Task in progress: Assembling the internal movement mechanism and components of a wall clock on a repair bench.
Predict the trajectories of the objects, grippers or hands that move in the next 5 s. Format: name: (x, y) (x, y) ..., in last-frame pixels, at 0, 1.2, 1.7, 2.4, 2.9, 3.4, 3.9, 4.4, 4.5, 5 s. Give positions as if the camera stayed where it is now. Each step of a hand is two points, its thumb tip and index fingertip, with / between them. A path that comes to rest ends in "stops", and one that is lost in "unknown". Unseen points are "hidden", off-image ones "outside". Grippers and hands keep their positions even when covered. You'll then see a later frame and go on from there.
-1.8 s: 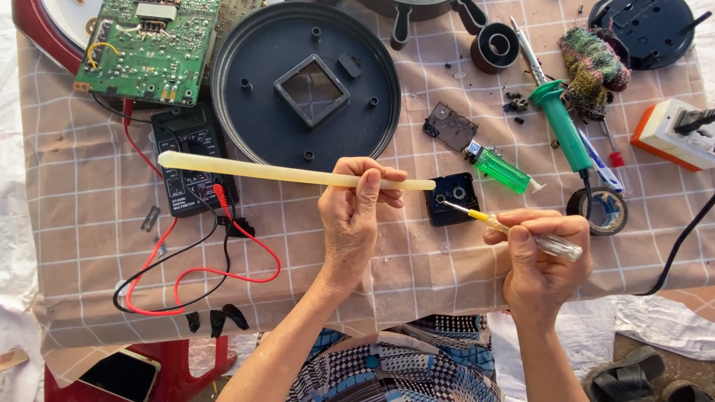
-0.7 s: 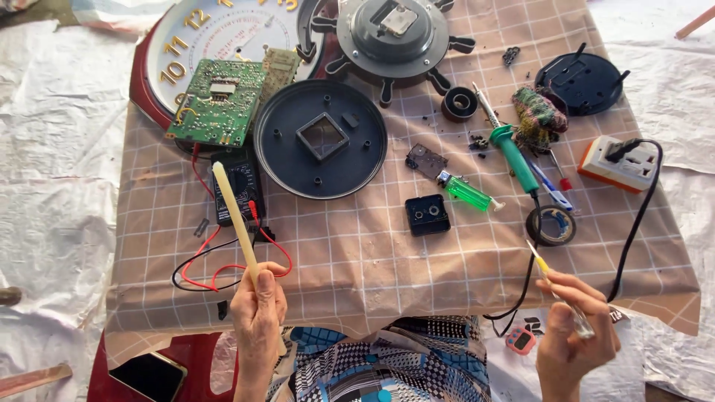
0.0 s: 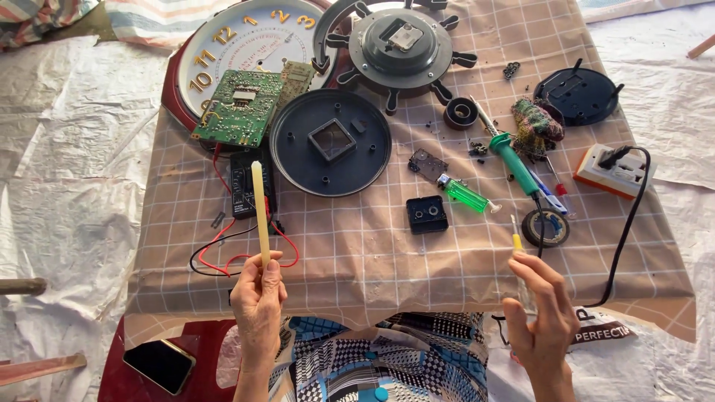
long pale glue stick: (263, 221) (335, 218) (337, 212) (360, 201) (350, 203) (343, 194) stops
yellow and clear tester screwdriver: (521, 259) (478, 169) (482, 174) stops
left hand: (275, 263)/(283, 257) (323, 224)/(334, 207) (324, 221)/(333, 202) (345, 208)/(349, 187) (351, 210)/(343, 196) (339, 197)/(336, 187) (379, 204)/(373, 186) (391, 210)/(402, 205) (390, 208)/(401, 204) (378, 190)/(402, 191)
right hand: (509, 299)/(512, 266) (465, 192)/(462, 163) (459, 194)/(455, 177) (415, 216)/(426, 183) (420, 215)/(425, 189) (400, 222)/(421, 184) (395, 226)/(423, 188) (399, 226)/(424, 181) stops

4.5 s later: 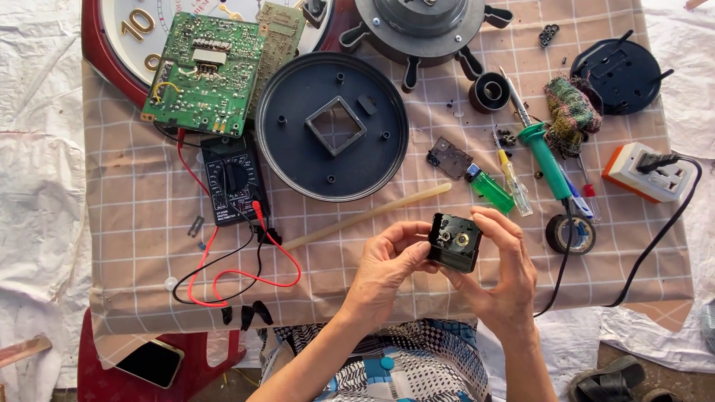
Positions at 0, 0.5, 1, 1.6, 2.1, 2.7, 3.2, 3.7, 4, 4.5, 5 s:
black square clock movement case: (455, 243) (453, 240) (437, 239) (438, 241) (441, 244) (526, 225) (531, 243) (520, 248) (457, 268) (377, 252) (381, 252)
metal washer: (463, 239) hidden hidden hidden hidden hidden hidden hidden (441, 180) stops
small metal hex nut: (446, 237) hidden hidden hidden hidden hidden hidden hidden (430, 192) stops
left hand: (429, 243)/(435, 231) (414, 220)/(437, 215) (418, 220)/(433, 222) (416, 217)/(441, 220) (420, 222)/(437, 224) (415, 200)/(437, 196) (435, 175)/(454, 174) (457, 186)/(464, 171) (457, 269)/(462, 248) (368, 254)/(374, 245) (355, 246)/(373, 246)
right hand: (442, 265)/(479, 219) (441, 262)/(466, 214) (435, 255)/(451, 216) (430, 263)/(459, 216) (437, 265)/(461, 220) (533, 248)/(539, 213) (567, 253)/(517, 230) (559, 254)/(510, 237) (496, 260)/(454, 265) (504, 218)/(498, 210) (444, 172)/(465, 146)

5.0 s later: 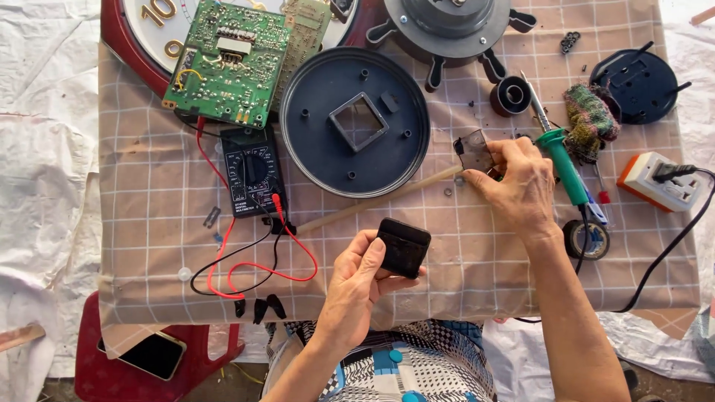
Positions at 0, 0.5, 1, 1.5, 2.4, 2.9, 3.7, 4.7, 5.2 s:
black square clock movement case: (402, 248) (404, 238) (401, 242) (412, 244) (425, 250) (423, 248) (427, 215) (423, 210) (440, 218)
smoky transparent movement cover: (474, 153) (505, 214) (481, 236) (484, 230) stops
small white gear with metal pin: hidden (472, 144) (472, 144) (466, 182) (454, 265) (472, 254) (546, 260) (468, 256) (573, 263)
left hand: (381, 241)/(397, 241) (375, 231)/(405, 227) (372, 236)/(392, 230) (382, 240)/(403, 221) (398, 246)/(420, 242) (399, 247)/(419, 245) (423, 220)/(418, 201) (428, 244)/(411, 195) (461, 259)/(437, 219)
right hand: (465, 172)/(486, 147) (511, 201)/(522, 182) (480, 189)/(487, 180) (475, 150)/(476, 146) (463, 263)/(461, 259) (478, 248)/(473, 262) (558, 253)/(548, 263) (473, 259)/(477, 233) (577, 270)/(586, 262)

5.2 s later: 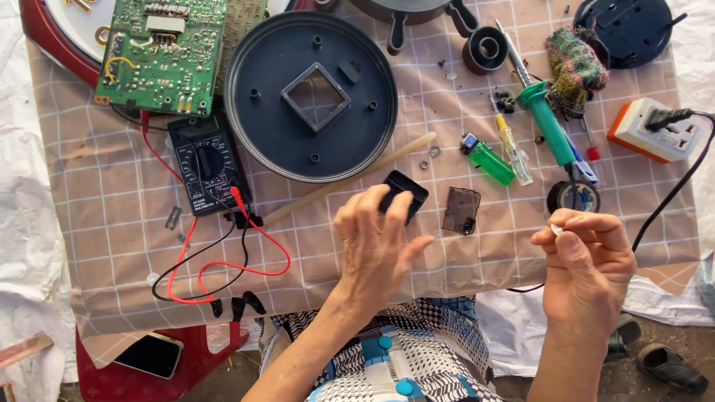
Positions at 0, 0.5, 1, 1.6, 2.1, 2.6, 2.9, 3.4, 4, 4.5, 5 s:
smoky transparent movement cover: (460, 210) (483, 217) (461, 253) (455, 260) (458, 263) (463, 271) (462, 272) (472, 273) (472, 259) (466, 259) (465, 275)
small white gear with metal pin: (556, 230) (565, 252) (515, 279) (491, 293) (496, 296) (528, 300) (501, 311) hidden hidden (482, 285) (480, 299)
left hand: (436, 237)/(407, 197) (475, 239)/(482, 191) (426, 246)/(491, 239) (421, 257)/(482, 245) (427, 261)/(475, 241) (472, 310)/(461, 237) (467, 297)/(468, 248) (468, 293)/(479, 262) (462, 283)/(486, 265) (459, 286)/(474, 262) (453, 283)/(463, 262)
right hand: (560, 238)/(570, 228) (579, 261)/(575, 248) (531, 281)/(520, 271) (508, 288)/(496, 288) (511, 290)/(497, 289) (544, 291)/(534, 293) (518, 308)/(508, 308) (506, 292)/(494, 294) (499, 290)/(491, 288) (499, 274)/(490, 282) (502, 294)/(486, 294)

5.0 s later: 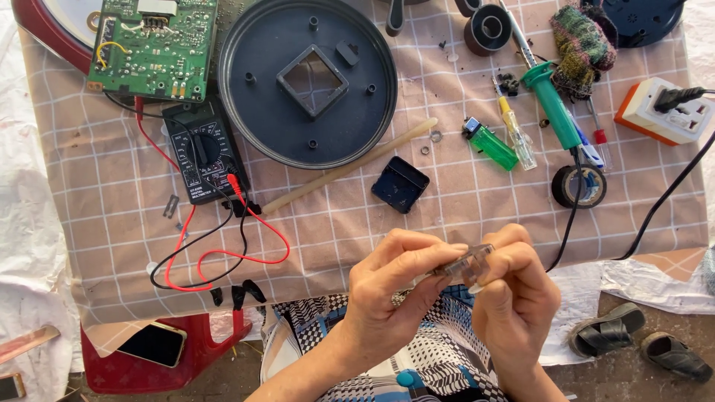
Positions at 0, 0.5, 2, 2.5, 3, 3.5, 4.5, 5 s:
black square clock movement case: (400, 184) (400, 184) (400, 184) (400, 184) (400, 184) (400, 184) (411, 184) (386, 170)
smoky transparent movement cover: (461, 265) (457, 266) (421, 217) stops
small white gear with metal pin: (475, 288) (460, 292) (487, 236) (507, 216) (505, 213) (504, 211) (503, 210) (493, 212)
left hand: (448, 272)/(458, 250) (443, 274)/(448, 256) (399, 200)/(378, 165) (172, 108)/(88, 51) (209, 67)/outside (199, 75)/outside (395, 197)/(434, 176) (372, 186)/(397, 150)
right hand: (497, 283)/(481, 283) (481, 294)/(472, 289) (499, 233)/(492, 237) (517, 210)/(513, 219) (515, 202)/(511, 212) (513, 202)/(508, 210) (509, 209)/(503, 203) (502, 211)/(501, 202)

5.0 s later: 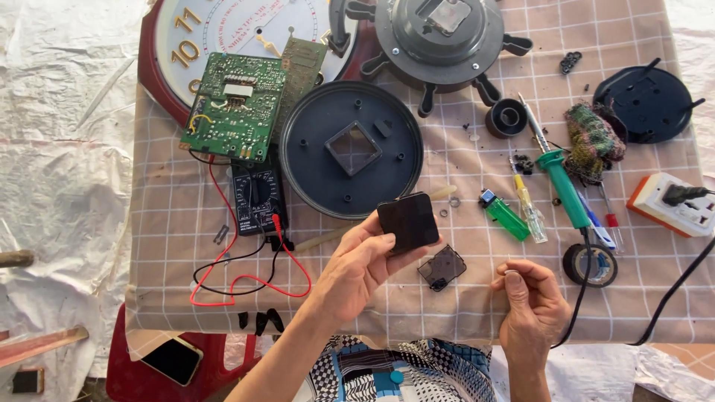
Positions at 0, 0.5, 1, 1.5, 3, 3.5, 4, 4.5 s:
black square clock movement case: (408, 223) (395, 229) (406, 239) (421, 262) (428, 289) (421, 286) (390, 244) (390, 242)
small white gear with metal pin: (503, 272) (509, 275) (510, 281) (497, 313) (504, 311) (497, 310) (527, 299) (537, 306)
left hand: (394, 236)/(418, 209) (382, 263)/(373, 241) (392, 272)/(386, 259) (400, 289)/(408, 261) (398, 285)/(398, 290) (389, 283)/(396, 284) (369, 243)/(379, 237) (432, 275)/(429, 277)
right hand: (511, 273)/(511, 264) (512, 273)/(513, 268) (515, 282)/(515, 279) (504, 320)/(505, 310) (510, 320)/(510, 310) (502, 317)/(505, 310) (534, 306)/(536, 301) (543, 312)/(544, 307)

